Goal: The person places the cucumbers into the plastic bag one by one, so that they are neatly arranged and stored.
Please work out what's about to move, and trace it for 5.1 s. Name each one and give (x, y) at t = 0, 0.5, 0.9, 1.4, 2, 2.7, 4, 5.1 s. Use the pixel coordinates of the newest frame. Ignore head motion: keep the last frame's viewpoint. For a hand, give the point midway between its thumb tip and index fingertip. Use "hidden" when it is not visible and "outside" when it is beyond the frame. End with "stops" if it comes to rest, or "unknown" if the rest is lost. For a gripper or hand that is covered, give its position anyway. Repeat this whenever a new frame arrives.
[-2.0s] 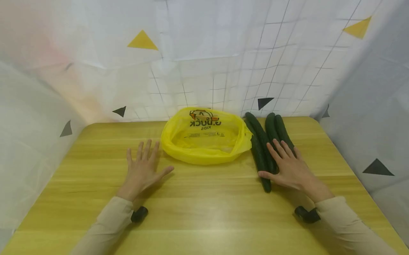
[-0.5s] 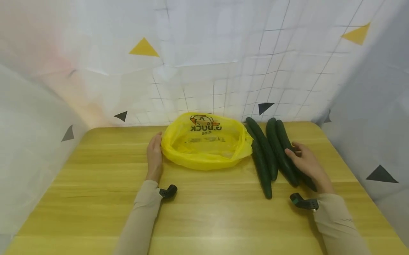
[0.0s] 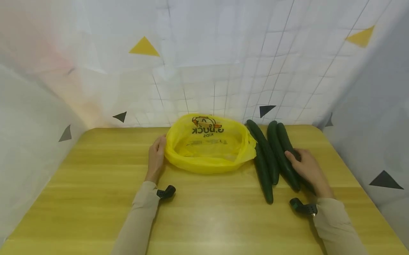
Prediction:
dark green cucumber: (292, 157) (291, 156) (290, 156) (294, 158) (303, 142) (292, 114) (279, 93) (233, 102)
right hand: (295, 150) (296, 152) (295, 152) (301, 149) (314, 137) (301, 122) (278, 109) (240, 119)

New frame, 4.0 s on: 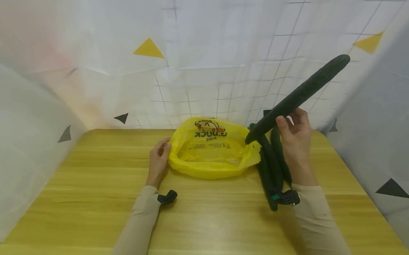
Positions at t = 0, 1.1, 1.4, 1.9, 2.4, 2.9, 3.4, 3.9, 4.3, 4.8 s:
dark green cucumber: (297, 98) (245, 107) (234, 112) (221, 122) (210, 133) (210, 145) (210, 147) (210, 143) (210, 140) (210, 140)
left hand: (175, 141) (175, 141) (175, 140) (171, 139) (168, 138) (165, 137) stops
right hand: (285, 113) (245, 122) (240, 125) (232, 130) (223, 134) (218, 143) (216, 145) (215, 141) (214, 137) (213, 137)

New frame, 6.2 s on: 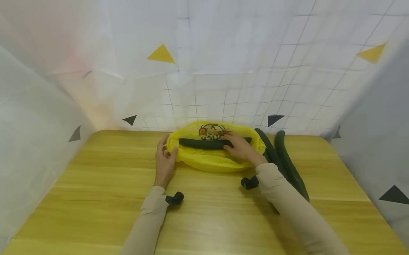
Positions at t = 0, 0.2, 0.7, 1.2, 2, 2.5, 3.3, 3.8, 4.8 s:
curved dark green cucumber: (289, 166) (289, 166) (289, 166) (289, 166) (289, 166) (289, 166) (298, 169) (298, 170) (302, 168)
right hand: (226, 143) (228, 143) (234, 145) (246, 149) (269, 152) (288, 153) (292, 158) (292, 160) (299, 156)

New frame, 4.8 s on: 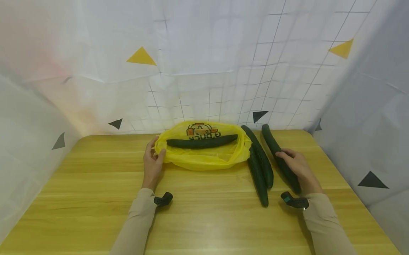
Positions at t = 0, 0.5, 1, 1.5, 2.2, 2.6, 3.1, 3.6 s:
curved dark green cucumber: (280, 160) (280, 151) (280, 142) (269, 133) (262, 119) (256, 112) (250, 104) (246, 99)
right hand: (283, 150) (285, 143) (287, 138) (280, 135) (276, 127) (272, 122) (266, 118) (263, 115)

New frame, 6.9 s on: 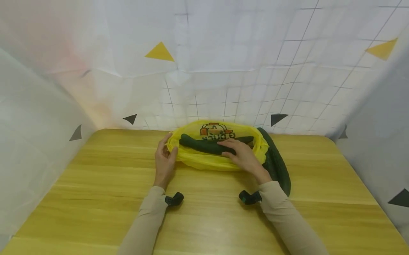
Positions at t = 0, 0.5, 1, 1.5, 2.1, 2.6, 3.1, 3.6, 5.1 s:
dark green cucumber: (278, 159) (278, 159) (278, 159) (278, 159) (278, 159) (278, 159) (278, 159) (278, 159) (287, 165)
right hand: (224, 148) (222, 151) (222, 153) (222, 154) (225, 154) (244, 146) (280, 145) (285, 152) (282, 156)

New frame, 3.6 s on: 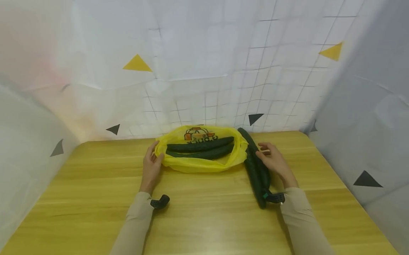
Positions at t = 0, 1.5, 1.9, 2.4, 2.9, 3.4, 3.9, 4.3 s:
dark green cucumber: (258, 157) (259, 157) (258, 157) (259, 157) (259, 155) (261, 152) (263, 147) (266, 135)
right hand: (262, 148) (260, 152) (260, 152) (261, 152) (262, 150) (266, 147) (268, 143) (271, 134)

